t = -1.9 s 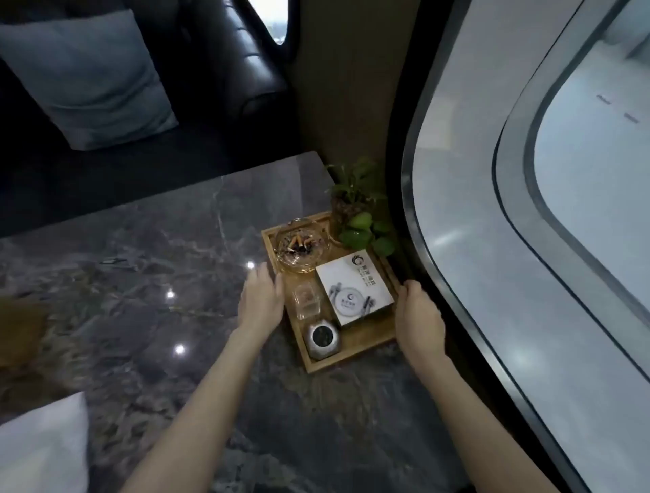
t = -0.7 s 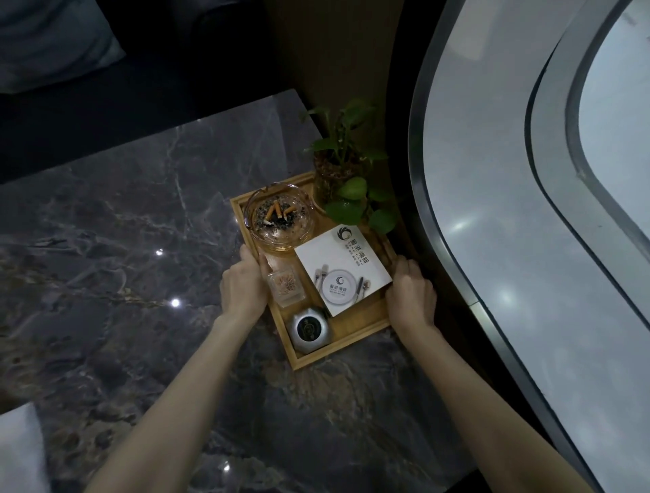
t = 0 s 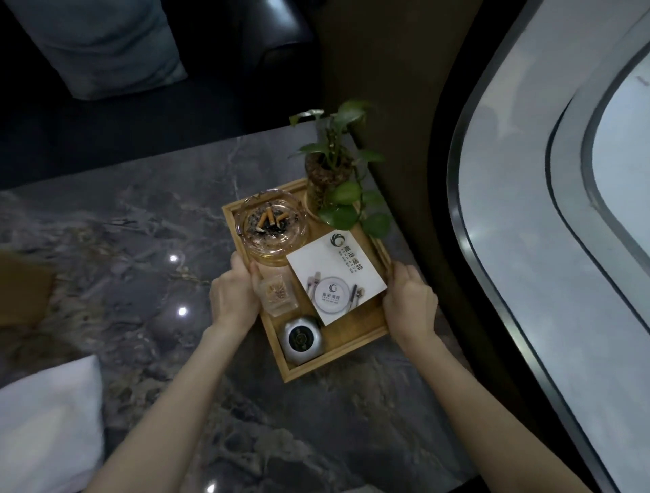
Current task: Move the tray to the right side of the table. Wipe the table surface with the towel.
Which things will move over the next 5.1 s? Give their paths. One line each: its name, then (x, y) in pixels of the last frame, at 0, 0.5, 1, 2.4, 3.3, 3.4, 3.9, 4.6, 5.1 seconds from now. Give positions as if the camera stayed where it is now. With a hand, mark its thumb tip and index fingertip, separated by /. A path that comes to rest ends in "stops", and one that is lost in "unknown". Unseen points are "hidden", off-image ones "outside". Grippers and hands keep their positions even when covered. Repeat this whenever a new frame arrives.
wooden tray with plant and tabletop items: (311, 276) (220, 314) (196, 324) (202, 317) stops
folded white towel: (49, 427) (49, 427) (49, 427) (49, 427) (88, 403) (85, 405) (74, 427) (301, 376) (417, 288)
left hand: (252, 260)/(245, 265) (146, 302)/(141, 307) (131, 309)/(129, 313) (58, 365)/(67, 349) (35, 446)/(36, 423) (38, 445)/(37, 435) outside/(62, 411) (240, 364)/(273, 340) (307, 301)/(308, 289)
right hand: (400, 280)/(395, 273) (305, 310)/(307, 307) (272, 330)/(279, 326) (209, 344)/(226, 350) (113, 416)/(134, 372) (102, 419)/(126, 379) (48, 433)/(52, 372) (345, 344)/(306, 338) (431, 268)/(408, 267)

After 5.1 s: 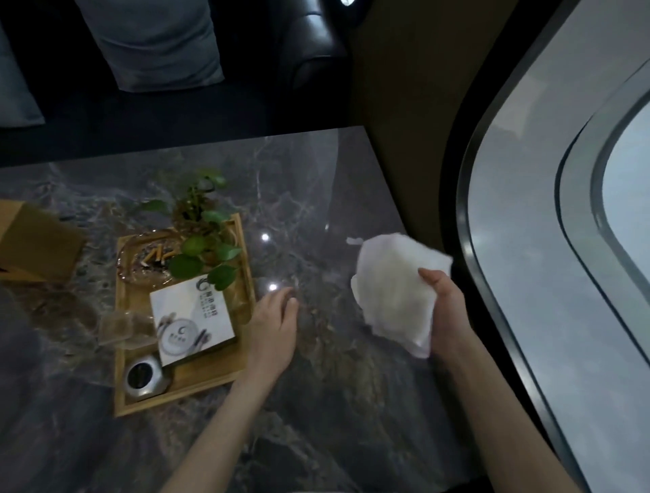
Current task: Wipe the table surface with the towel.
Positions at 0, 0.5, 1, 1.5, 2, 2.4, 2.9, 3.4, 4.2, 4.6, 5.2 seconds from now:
folded white towel: (398, 291) (383, 239) (354, 236) (331, 251) (328, 272) (334, 229) (323, 241) (319, 308) (288, 355) (152, 413) (2, 388)
left hand: (290, 297)/(292, 285) (296, 297)/(279, 269) (294, 296)/(282, 271) (297, 295)/(278, 267) (296, 297)/(283, 268) (297, 297)/(284, 272) (297, 297)/(274, 267) (294, 306)/(288, 287) (226, 352)/(251, 332) (65, 422)/(108, 398) outside
right hand: (412, 272)/(391, 270) (356, 240)/(370, 220) (315, 245)/(341, 215) (292, 276)/(310, 235) (292, 294)/(304, 258) (298, 251)/(313, 212) (295, 268)/(290, 239) (298, 328)/(284, 310) (318, 296)/(282, 313) (151, 370)/(129, 387) (5, 367)/(25, 344)

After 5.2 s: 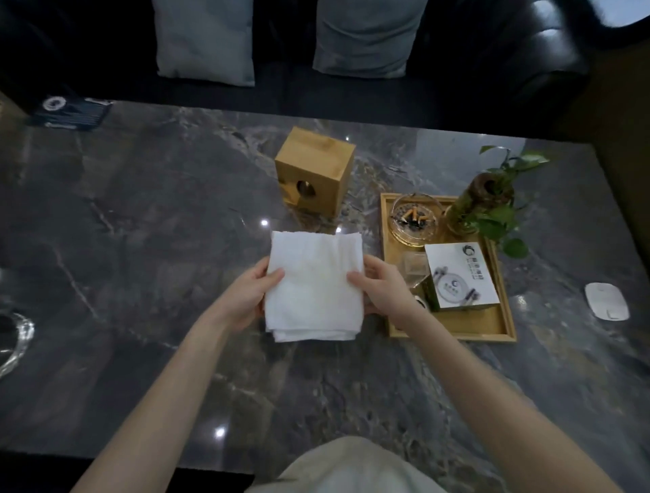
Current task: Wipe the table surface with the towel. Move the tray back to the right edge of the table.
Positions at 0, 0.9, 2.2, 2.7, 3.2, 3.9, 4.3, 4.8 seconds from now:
wooden tray with plant and tabletop items: (445, 264) (445, 264) (443, 267) (438, 268) (457, 275) (579, 288) (581, 293) (579, 295)
folded white towel: (315, 285) (308, 291) (294, 291) stops
left hand: (288, 268)/(291, 255) (275, 273)/(276, 265) (390, 253)/(386, 245) (383, 265)/(377, 249) (404, 267)/(399, 258) (532, 267)/(519, 260) (541, 274)/(530, 268) (539, 276)/(525, 267)
right hand: (347, 269)/(346, 256) (338, 277)/(341, 279) (504, 269)/(506, 269) (494, 271)/(497, 277) (515, 277)/(519, 285) (644, 310)/outside (640, 322)/outside (641, 308)/(646, 311)

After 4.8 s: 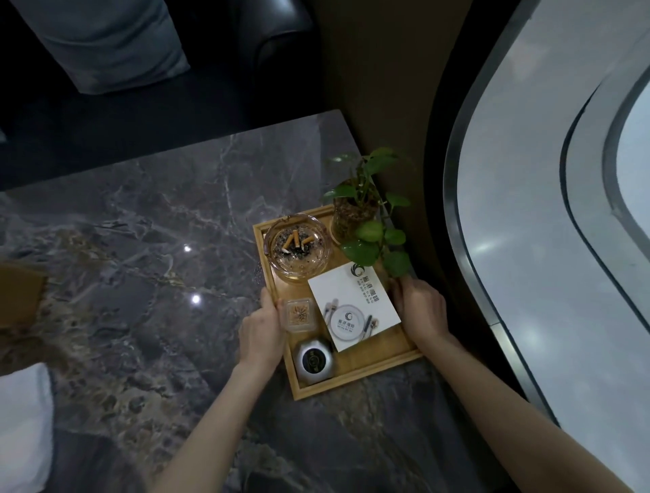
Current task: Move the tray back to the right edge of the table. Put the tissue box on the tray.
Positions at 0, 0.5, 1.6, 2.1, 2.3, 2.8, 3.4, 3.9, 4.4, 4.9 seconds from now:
wooden tray with plant and tabletop items: (335, 299) (335, 299) (359, 280) (359, 272) (359, 271) (355, 264) stops
wooden tissue box: (20, 295) (20, 295) (20, 295) (20, 295) (20, 295) (20, 295) (20, 295) (20, 295) (19, 276) (18, 287)
left hand: (280, 302)/(270, 292) (283, 320)/(261, 293) (311, 304)/(293, 273) (309, 295)/(293, 268) (308, 294)/(292, 268) (302, 297)/(299, 296) (94, 353)/(97, 337) outside outside outside
right hand: (398, 288)/(403, 289) (418, 338)/(418, 327) (391, 341)/(374, 364) (390, 331)/(374, 355) (390, 329)/(374, 351) (371, 346)/(370, 366) (197, 338)/(208, 312) outside/(11, 259) outside outside

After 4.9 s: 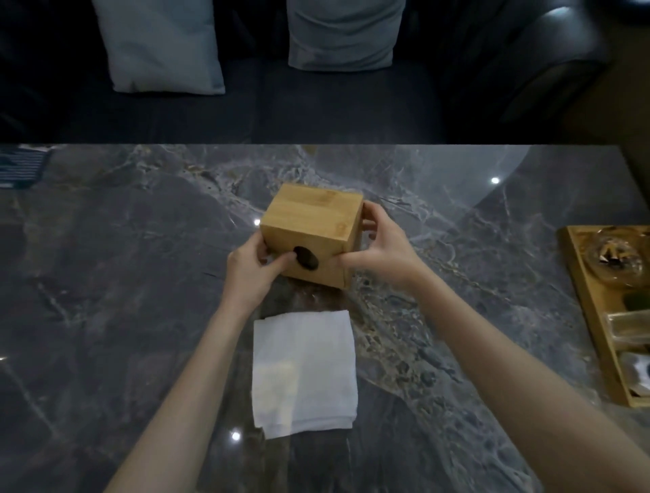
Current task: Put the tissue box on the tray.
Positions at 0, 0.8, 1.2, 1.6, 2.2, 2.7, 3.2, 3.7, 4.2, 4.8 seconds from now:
wooden tissue box: (312, 234) (464, 342) (596, 396) outside outside outside outside outside outside outside
left hand: (294, 252)/(283, 236) (494, 364)/(476, 327) outside outside outside outside outside outside outside outside
right hand: (329, 259)/(351, 202) (560, 382)/(566, 345) outside outside outside outside outside outside outside outside

